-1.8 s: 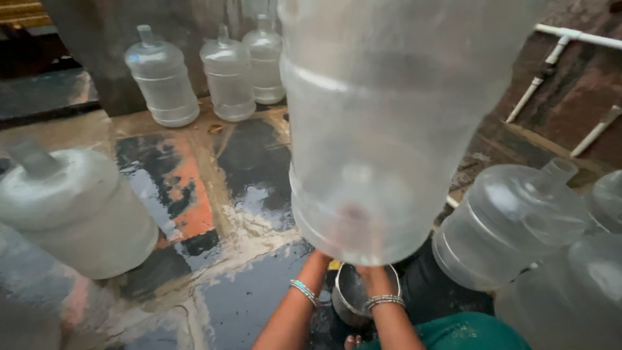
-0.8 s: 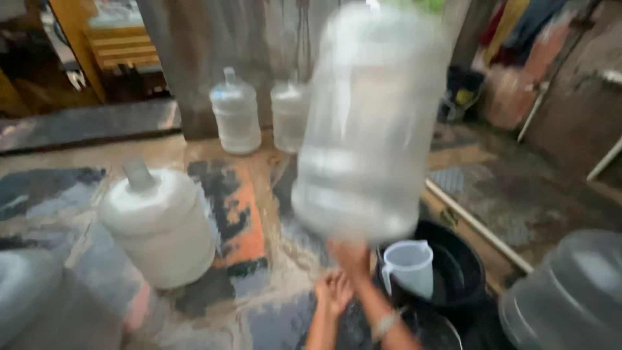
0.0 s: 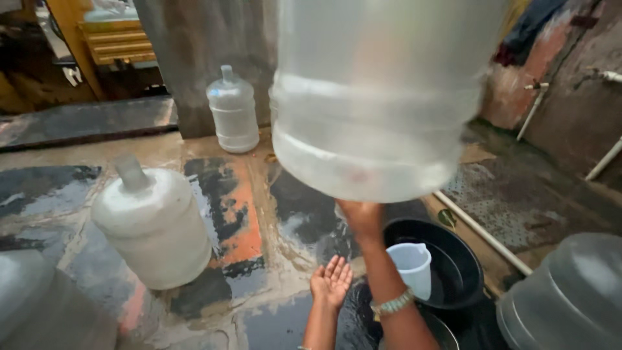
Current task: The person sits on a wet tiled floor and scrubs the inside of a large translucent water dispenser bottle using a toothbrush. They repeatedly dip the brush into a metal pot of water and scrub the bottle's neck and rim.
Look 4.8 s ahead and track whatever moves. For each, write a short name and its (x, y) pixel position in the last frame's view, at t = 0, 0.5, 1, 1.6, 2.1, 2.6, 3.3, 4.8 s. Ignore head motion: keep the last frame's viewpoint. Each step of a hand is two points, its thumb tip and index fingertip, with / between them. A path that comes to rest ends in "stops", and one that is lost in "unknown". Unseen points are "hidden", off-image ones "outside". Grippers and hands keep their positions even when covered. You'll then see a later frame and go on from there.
clear water bottle with blue label: (379, 78) (403, 122) (318, 119) (288, 133) (338, 167) (347, 142) (216, 148) (247, 164)
left hand: (322, 266)/(337, 255) (329, 270)/(344, 260) (310, 268)/(323, 258) (291, 260)/(304, 247) (283, 256)/(296, 244) (291, 258)/(304, 252) (204, 195)/(217, 182) (185, 208)/(196, 178)
right hand: (345, 188)/(355, 184) (354, 232)/(365, 228) (304, 243)/(322, 237) (287, 237)/(306, 231) (294, 257)/(309, 250) (300, 249)/(315, 239) (323, 246)/(335, 228) (330, 265)/(342, 239)

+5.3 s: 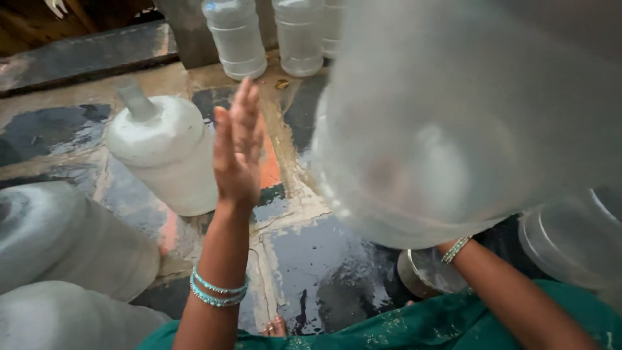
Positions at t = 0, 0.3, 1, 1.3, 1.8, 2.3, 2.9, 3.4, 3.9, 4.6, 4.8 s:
clear water bottle with blue label: (462, 112) (272, 103) (342, 113) (360, 114) (430, 121) (385, 119) (305, 104) (463, 87) (284, 93) (488, 74) (459, 63)
left hand: (221, 118)/(245, 80) (169, 112)/(187, 91) (227, 125)/(243, 98) (259, 123)/(261, 91) (257, 137)/(258, 87) (254, 120)/(264, 94) (210, 127)/(212, 108) (266, 131)/(280, 83) (213, 133)/(233, 117) (322, 158)/(350, 159) (332, 176)/(356, 174)
right hand: (390, 202)/(397, 181) (365, 188)/(376, 165) (372, 184)/(383, 159) (370, 189)/(380, 163) (372, 183)/(382, 157) (370, 184)/(381, 158) (344, 194)/(351, 160) (377, 184)/(381, 169) (353, 202)/(357, 161) (393, 160)/(389, 142) (385, 167)/(379, 152)

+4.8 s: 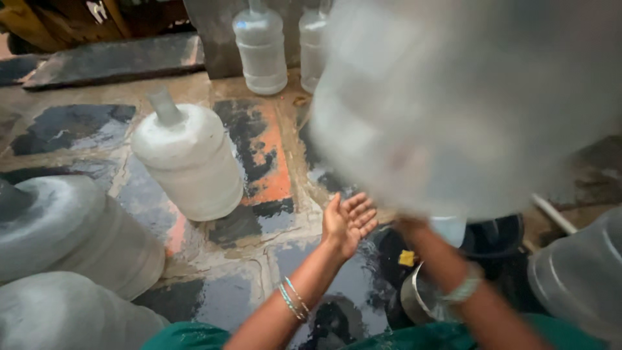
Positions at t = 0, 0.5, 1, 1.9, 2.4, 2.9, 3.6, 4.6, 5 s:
clear water bottle with blue label: (462, 97) (376, 53) (483, 56) (430, 131) (477, 56) (492, 18) (375, 61) (255, 83) (499, 103)
left hand: (337, 196)/(361, 196) (327, 233)/(343, 222) (326, 228)/(345, 219) (341, 231)/(364, 228) (340, 237)/(361, 234) (345, 234)/(366, 232) (268, 128)/(284, 118) (245, 141)/(273, 119) (303, 152)/(311, 106)
right hand: (389, 191)/(384, 176) (371, 169)/(375, 155) (394, 159)/(400, 147) (362, 220)/(370, 214) (387, 198)/(398, 193) (389, 175)/(405, 164) (390, 196)/(402, 179) (370, 205)/(383, 178) (391, 198)/(407, 175)

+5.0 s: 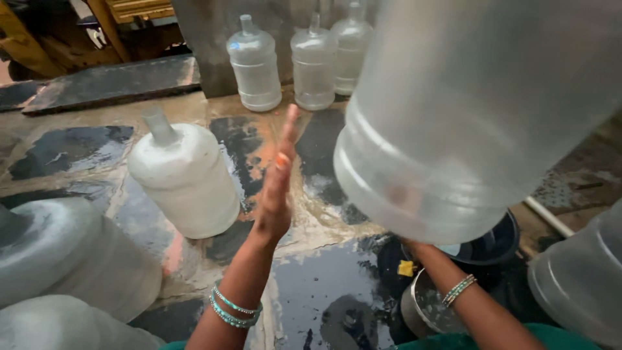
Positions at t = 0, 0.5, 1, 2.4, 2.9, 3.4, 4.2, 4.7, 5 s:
clear water bottle with blue label: (471, 107) (293, 107) (446, 115) (335, 114) hidden hidden (265, 115) (302, 119) (326, 121)
left hand: (280, 163)/(288, 116) (232, 148)/(256, 125) (250, 143)/(267, 118) (244, 143)/(262, 123) (245, 146)/(261, 115) (246, 147)/(274, 117) (211, 149)/(239, 128) (259, 148)/(271, 120) (241, 152)/(267, 134)

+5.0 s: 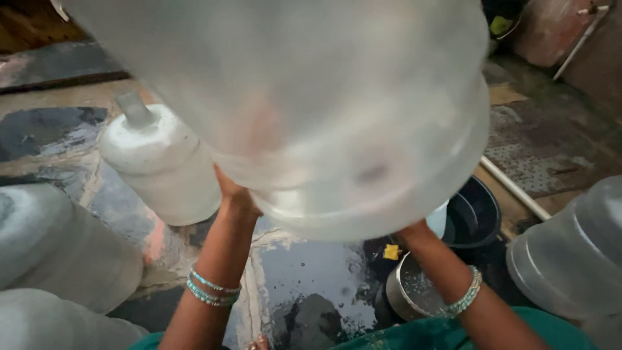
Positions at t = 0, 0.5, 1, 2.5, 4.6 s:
clear water bottle with blue label: (316, 102) (289, 96) (270, 92) (550, 70) hidden
left hand: (226, 136)/(253, 116) (318, 185)/(345, 187) (355, 212)/(377, 211) (296, 213)/(303, 205) (277, 176)/(270, 162)

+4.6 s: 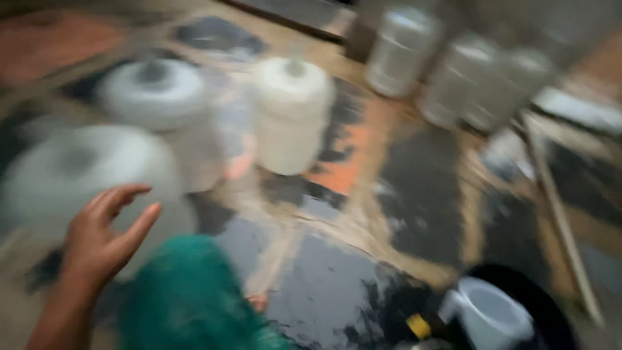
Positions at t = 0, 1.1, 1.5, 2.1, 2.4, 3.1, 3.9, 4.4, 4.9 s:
cloudy translucent water bottle: (97, 194) (201, 269) (194, 328) outside outside outside outside outside outside
handful of small dark pebbles: hidden hidden hidden hidden hidden hidden (363, 291) (372, 292) (418, 278)
left hand: (155, 214)/(142, 193) (196, 225)/(196, 182) (181, 302)/(184, 250) (223, 326)/(215, 290) (224, 324)/(215, 289) (226, 326)/(216, 292) (247, 309)/(210, 283) (293, 343)/(280, 296) (355, 337)/(348, 297)
right hand: (554, 311)/(593, 316) (413, 293)/(423, 283) (370, 271)/(373, 265) (335, 291)/(350, 281) (333, 300)/(343, 296) (335, 305)/(338, 298) (368, 270)/(360, 280) (382, 272)/(376, 271) (444, 262)/(435, 259)

